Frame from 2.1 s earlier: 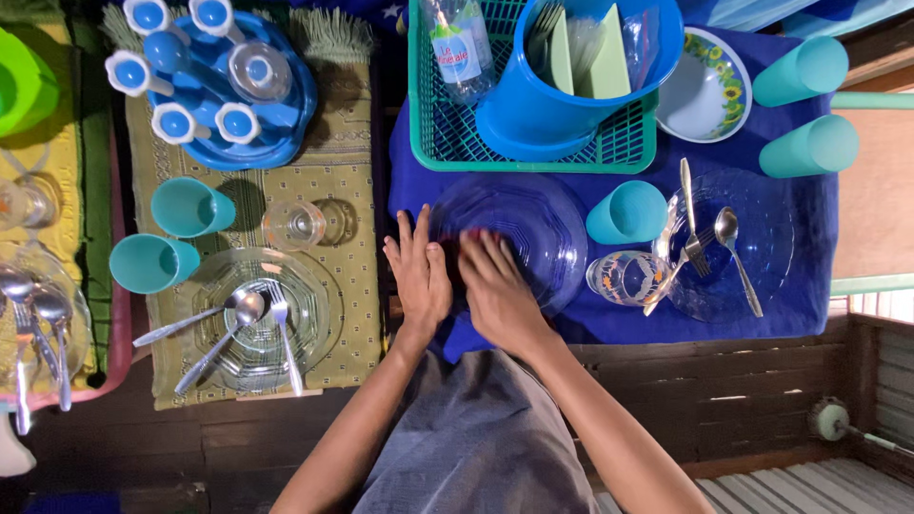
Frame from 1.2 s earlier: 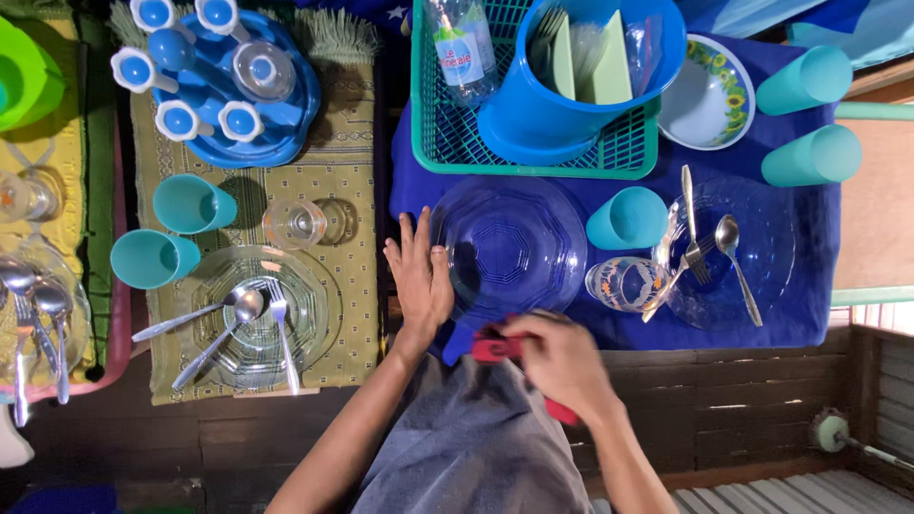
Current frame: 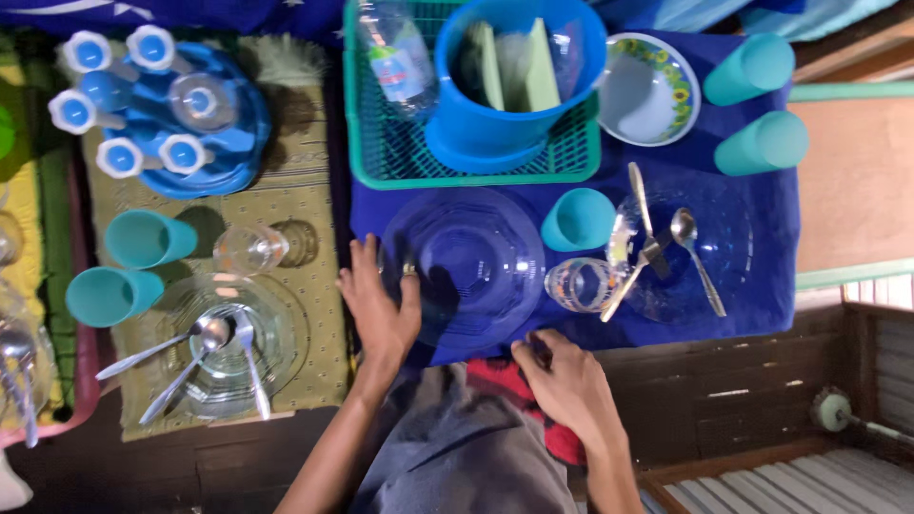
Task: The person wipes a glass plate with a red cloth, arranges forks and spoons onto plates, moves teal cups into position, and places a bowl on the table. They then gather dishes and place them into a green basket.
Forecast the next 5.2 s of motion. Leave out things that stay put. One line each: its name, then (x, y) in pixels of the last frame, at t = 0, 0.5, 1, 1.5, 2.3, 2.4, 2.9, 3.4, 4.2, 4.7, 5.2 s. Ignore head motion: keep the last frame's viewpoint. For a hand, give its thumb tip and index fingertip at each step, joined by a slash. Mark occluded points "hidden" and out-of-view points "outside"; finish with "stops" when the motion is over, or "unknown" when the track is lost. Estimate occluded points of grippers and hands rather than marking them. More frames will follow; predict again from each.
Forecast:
red and black cloth: (517, 393) (729, 405) (795, 322) (763, 303) (780, 317) (778, 318) (830, 216) (834, 216) (844, 213) stops
fluted clear glass plate: (685, 251) (685, 251) (685, 251) (665, 253) (691, 259) (691, 261) (701, 263) stops
metal fork: (633, 278) (633, 278) (633, 278) (633, 278) (633, 278) (633, 278) (633, 278) (633, 278) (653, 268) (654, 273) (650, 278)
metal fork: (646, 217) (646, 217) (646, 217) (646, 217) (646, 217) (646, 217) (646, 217) (646, 217) (646, 217) (646, 217) (657, 233)
metal spoon: (694, 257) (694, 257) (694, 257) (694, 257) (694, 257) (694, 257) (694, 257) (694, 257) (707, 267) (684, 238) (648, 229)
left hand: (408, 277)/(368, 238) (490, 287)/(469, 258) (660, 330)/(649, 330) (636, 325)/(609, 310) (652, 317)/(633, 305) (654, 318)/(633, 307) (690, 324)/(659, 315) (699, 316)/(673, 304) (627, 284)/(626, 278) (644, 286)/(631, 280) (638, 292)/(631, 286)
right hand: (518, 346)/(532, 337) (703, 344)/(697, 334) (749, 278)/(748, 278) (719, 258)/(704, 256) (735, 276)/(730, 282) (733, 276)/(735, 282) (823, 198)/(827, 190) (811, 231)/(809, 212) (715, 280)/(718, 282) (711, 236)/(692, 221) (678, 231)/(668, 222)

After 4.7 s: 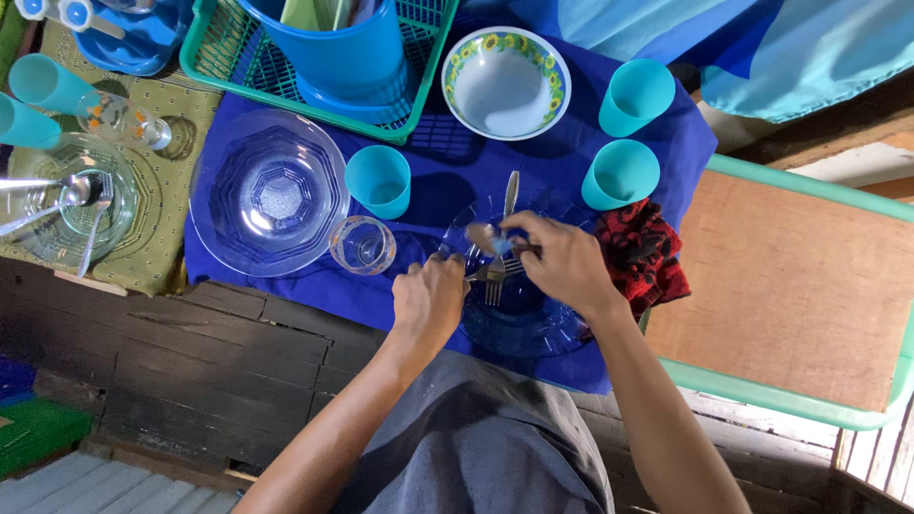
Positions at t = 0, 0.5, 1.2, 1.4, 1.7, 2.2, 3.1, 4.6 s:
metal fork: (503, 237) (503, 239) (544, 249) (542, 271) (537, 278) (539, 278) (544, 294) (544, 294)
metal spoon: (507, 244) (488, 228) (551, 246) (549, 264) (545, 268) (550, 265) (551, 257) (550, 265)
left hand: (464, 284)/(454, 273) (450, 285)/(447, 277) (458, 297)/(450, 292) (459, 298)/(449, 293) (462, 295)/(450, 287) (466, 298)/(448, 246) (467, 299)/(447, 247) (455, 287)/(430, 242)
right hand: (525, 247)/(508, 225) (505, 237)/(499, 224) (565, 262)/(573, 262) (563, 281)/(570, 279) (555, 286)/(561, 287) (560, 286)/(563, 284) (580, 266)/(567, 254) (514, 176)/(527, 128)

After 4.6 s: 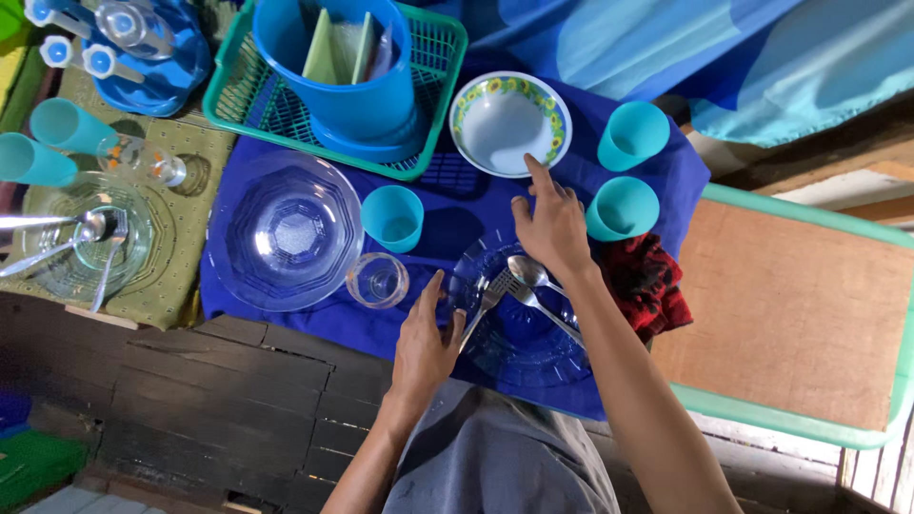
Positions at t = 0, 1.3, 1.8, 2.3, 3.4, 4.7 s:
fluted clear glass plate: (526, 307) (526, 307) (526, 307) (545, 311) (545, 366) (833, 412)
white bowl with sunflower rim: (510, 124) (498, 239) (457, 272) (445, 285) (386, 336) (759, 373)
left hand: (462, 309)/(437, 266) (476, 347)/(424, 267) (426, 331)/(419, 288) (413, 345)/(408, 305) (354, 400)/(354, 353) (725, 413)/(689, 369)
right hand: (518, 200)/(530, 154) (560, 277)/(557, 282) (582, 338)/(588, 325) (554, 367)/(546, 365) (583, 438)/(572, 433) (869, 484)/(859, 481)

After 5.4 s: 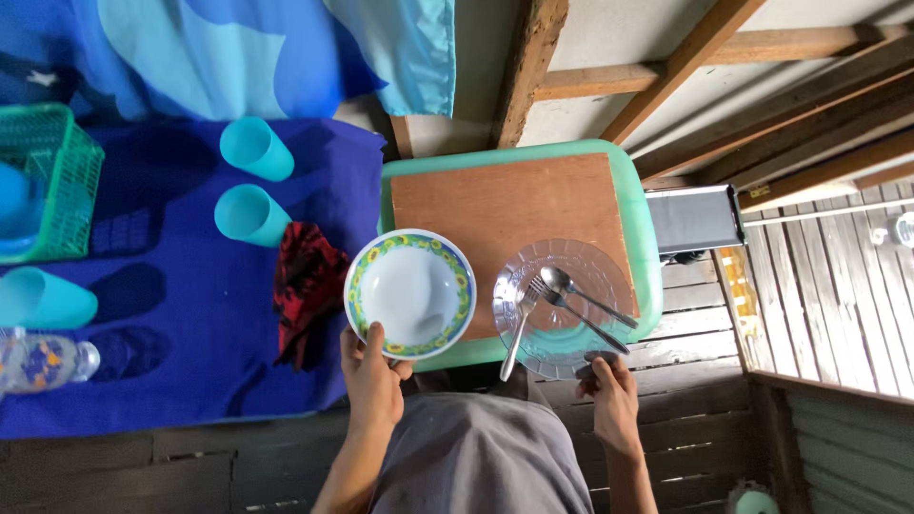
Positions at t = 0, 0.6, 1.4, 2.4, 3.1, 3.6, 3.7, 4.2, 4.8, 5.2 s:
fluted clear glass plate: (563, 307) (569, 286) (555, 277) stops
metal fork: (520, 327) (520, 327) (520, 327) (512, 305) (526, 301) (542, 315) stops
metal fork: (580, 317) (580, 317) (580, 317) (585, 279) (578, 285) (592, 298) stops
white bowl with sunflower rim: (410, 294) (445, 264) (446, 264) (454, 272) stops
left hand: (375, 326)/(371, 320) (428, 296)/(419, 295) (437, 300)/(432, 301) (515, 334)/(500, 340) (522, 342)/(515, 345) (521, 342)/(515, 343) (517, 341)/(508, 340) (482, 341)/(474, 335) (231, 415)/(240, 412) outside
right hand: (598, 360)/(589, 358) (617, 321)/(611, 323) (604, 311)/(598, 315) (608, 299)/(610, 292) (592, 311)/(593, 300) (596, 303)/(598, 290) (601, 296)/(602, 285) (579, 295)/(577, 287) (346, 346)/(349, 334) (57, 426)/(44, 388)

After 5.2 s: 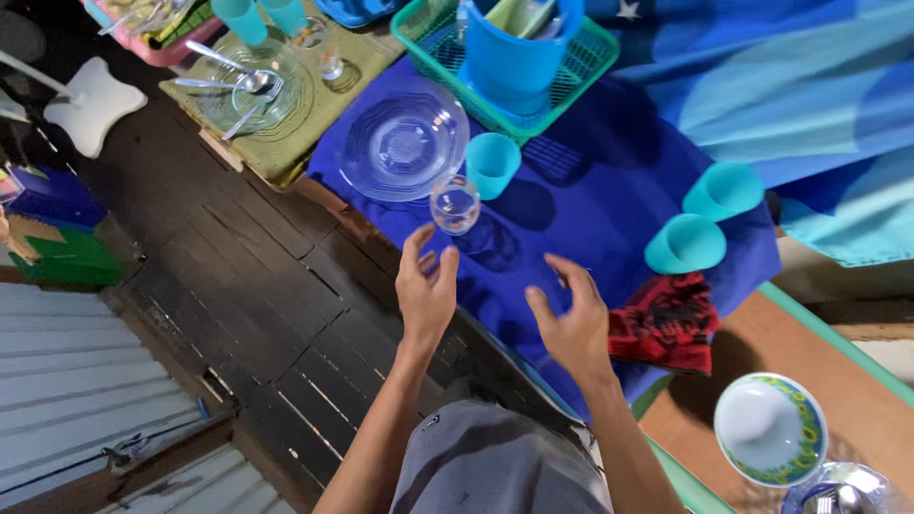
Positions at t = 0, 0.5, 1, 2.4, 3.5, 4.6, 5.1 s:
drinking glass with orange print: (456, 204) (455, 200) (540, 247) (862, 440) (878, 468) stops
teal plastic cup: (685, 246) (685, 246) (685, 246) (685, 246) (685, 246) (685, 246) (715, 270)
left hand: (452, 247)/(429, 224) (437, 199)/(422, 175) (533, 258)/(516, 216) (862, 455)/(880, 418) (855, 444)/(881, 388) (672, 284)/(676, 223) (697, 277)/(707, 240)
right hand: (534, 289)/(551, 259) (463, 216)/(481, 178) (546, 276)/(580, 232) (886, 475)/outside outside (689, 298)/(762, 290) (699, 298)/(753, 286)

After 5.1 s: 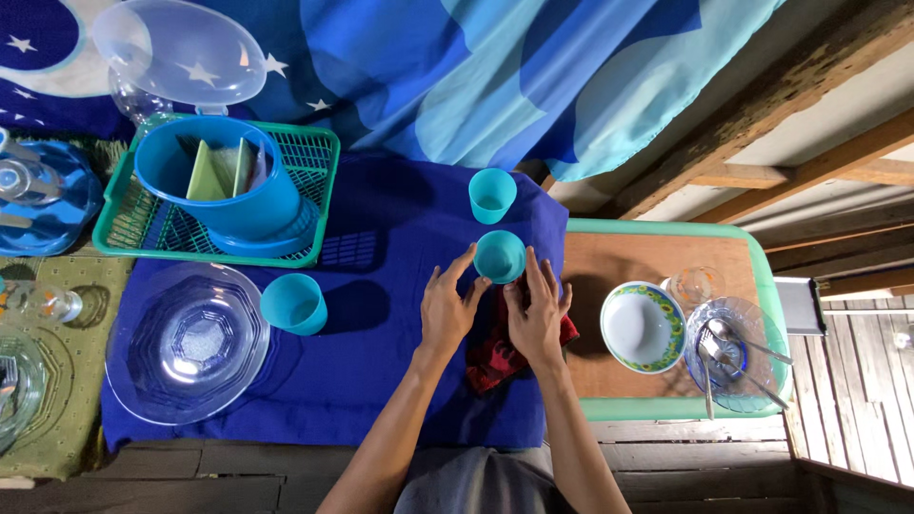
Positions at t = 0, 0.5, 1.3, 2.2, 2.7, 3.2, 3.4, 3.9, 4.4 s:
teal plastic cup: (500, 257) (574, 258) (656, 258) (638, 265) stops
left hand: (489, 278)/(474, 246) (558, 286)/(549, 252) (643, 278)/(638, 249) (635, 278)/(620, 251) (634, 272)/(597, 237) (486, 307)/(429, 277) (450, 316)/(393, 288) (450, 318)/(397, 286) (439, 305)/(397, 282)
right hand: (505, 285)/(530, 249) (581, 288)/(609, 256) (663, 285)/(681, 255) (645, 282)/(659, 253) (648, 284)/(690, 240) (531, 325)/(561, 278) (492, 333)/(524, 286) (468, 326)/(505, 278) (473, 303)/(502, 253)

